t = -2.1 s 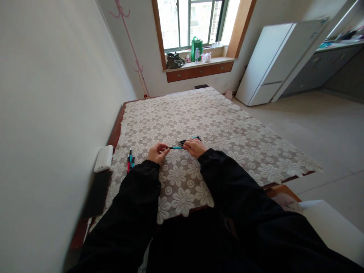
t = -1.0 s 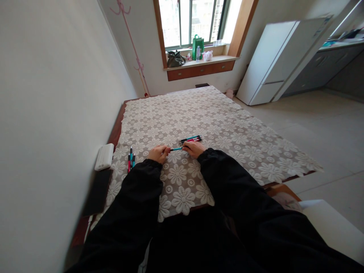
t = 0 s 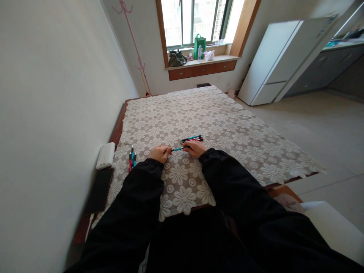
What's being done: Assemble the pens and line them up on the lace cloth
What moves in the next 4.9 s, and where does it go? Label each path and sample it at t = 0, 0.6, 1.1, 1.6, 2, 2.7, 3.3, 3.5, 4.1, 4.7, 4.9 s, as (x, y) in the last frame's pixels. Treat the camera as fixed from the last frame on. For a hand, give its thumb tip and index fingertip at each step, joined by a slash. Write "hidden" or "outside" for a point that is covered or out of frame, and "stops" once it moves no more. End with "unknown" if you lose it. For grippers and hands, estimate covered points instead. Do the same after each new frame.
teal pen barrel: (179, 149) (184, 142) (183, 149) (185, 148) (185, 149) (185, 148) (185, 148) (185, 146) stops
black pen grip section: (172, 150) (162, 147) hidden hidden hidden (164, 148) (167, 151) (166, 151) (165, 150) stops
left hand: (171, 149)/(171, 154) (163, 148)/(165, 145) (163, 148)/(167, 146) (163, 148)/(169, 145) (169, 150)/(175, 148) (165, 150)/(168, 147) (171, 152)/(171, 152) (170, 152)/(171, 152) (168, 152)/(169, 151) (166, 152)/(169, 150) (161, 152)/(166, 146)
right hand: (183, 149)/(183, 148) (189, 143)/(188, 141) (187, 147)/(183, 147) (190, 147)/(186, 146) (183, 151)/(182, 149) (188, 146)/(187, 148) (187, 149)/(187, 150) (189, 148)/(189, 149) (188, 149)/(187, 150) (189, 146)/(187, 146) (190, 144)/(189, 144)

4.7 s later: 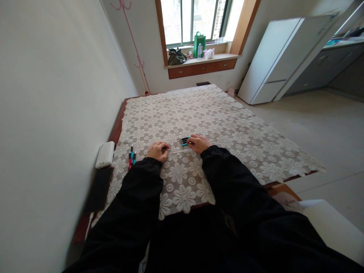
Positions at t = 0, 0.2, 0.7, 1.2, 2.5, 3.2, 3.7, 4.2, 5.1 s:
teal pen barrel: (186, 144) (186, 144) (185, 148) (185, 148) (184, 147) (184, 148) (184, 148) (184, 146) (181, 150)
left hand: (166, 151)/(169, 149) (160, 151)/(166, 146) (160, 151)/(165, 147) (161, 151)/(167, 148) (164, 152)/(169, 148) (167, 152)/(170, 150) (177, 156)/(177, 153) (176, 152)/(176, 152) (176, 150)/(176, 150)
right hand: (189, 145)/(187, 145) (190, 143)/(189, 143) (188, 147)/(187, 147) (188, 148)/(187, 147) (187, 146)/(185, 147) (187, 150)/(186, 150) (187, 149)/(185, 150) (187, 146)/(185, 146) (183, 150)/(181, 149)

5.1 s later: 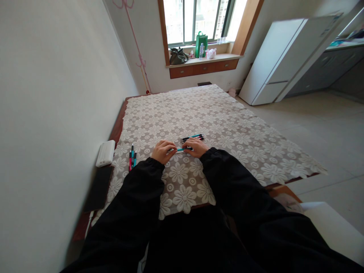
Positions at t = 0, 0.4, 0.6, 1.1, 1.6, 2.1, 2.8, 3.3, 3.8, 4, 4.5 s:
teal pen barrel: (181, 149) (183, 145) (189, 138) (188, 141) (189, 138) (190, 139) (188, 141) (189, 141) (186, 145) stops
thin white ink refill: (180, 152) (180, 152) (182, 151) (181, 151) (181, 151) (181, 149) (177, 143) (177, 142) (178, 145) stops
left hand: (176, 150)/(176, 150) (175, 148)/(175, 148) (174, 152)/(175, 150) (171, 153)/(175, 150) (170, 154)/(174, 150) (175, 151)/(175, 152) (168, 146)/(170, 146) (168, 145)/(171, 144) (173, 148)/(175, 147) stops
right hand: (184, 150)/(182, 149) (183, 146)/(182, 144) (188, 139)/(188, 131) (186, 142)/(185, 137) (188, 140)/(185, 136) (189, 140)/(186, 139) (188, 144)/(184, 142) (189, 142)/(185, 141) (185, 147)/(182, 145) stops

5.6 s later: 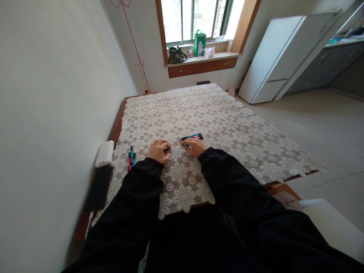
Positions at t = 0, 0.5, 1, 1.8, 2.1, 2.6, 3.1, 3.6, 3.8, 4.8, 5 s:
left hand: (167, 153)/(170, 150) (171, 152)/(171, 151) (171, 151)/(172, 150) (170, 150)/(171, 150) (170, 150)/(171, 150) (174, 149)/(174, 149) (174, 149)/(174, 148) (172, 146)/(172, 143) (167, 146)/(167, 141) (170, 148)/(172, 147) (171, 149)/(173, 147)

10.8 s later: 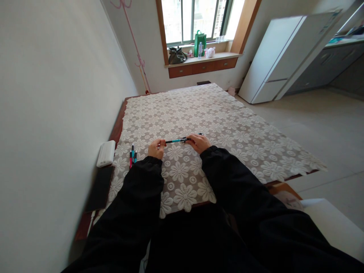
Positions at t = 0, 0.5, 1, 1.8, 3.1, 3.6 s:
teal pen barrel: (177, 141) (178, 143) (180, 143) (183, 145) (193, 142) (193, 142)
black pen grip section: (169, 142) (170, 143) (173, 144) (176, 146) (187, 143) (187, 143)
second teal pen: (135, 156) (135, 156) (135, 156) (135, 156) (134, 144) (139, 135)
left hand: (164, 140)/(166, 146) (165, 141)/(166, 145) (170, 144)/(169, 146) (172, 147)/(171, 147) (136, 146)/(133, 143) (136, 133)/(131, 129)
right hand: (186, 141)/(185, 140) (186, 141)/(190, 147) (193, 136)/(187, 142) (188, 144)/(187, 144) (195, 140)/(194, 138) (192, 139)/(191, 139)

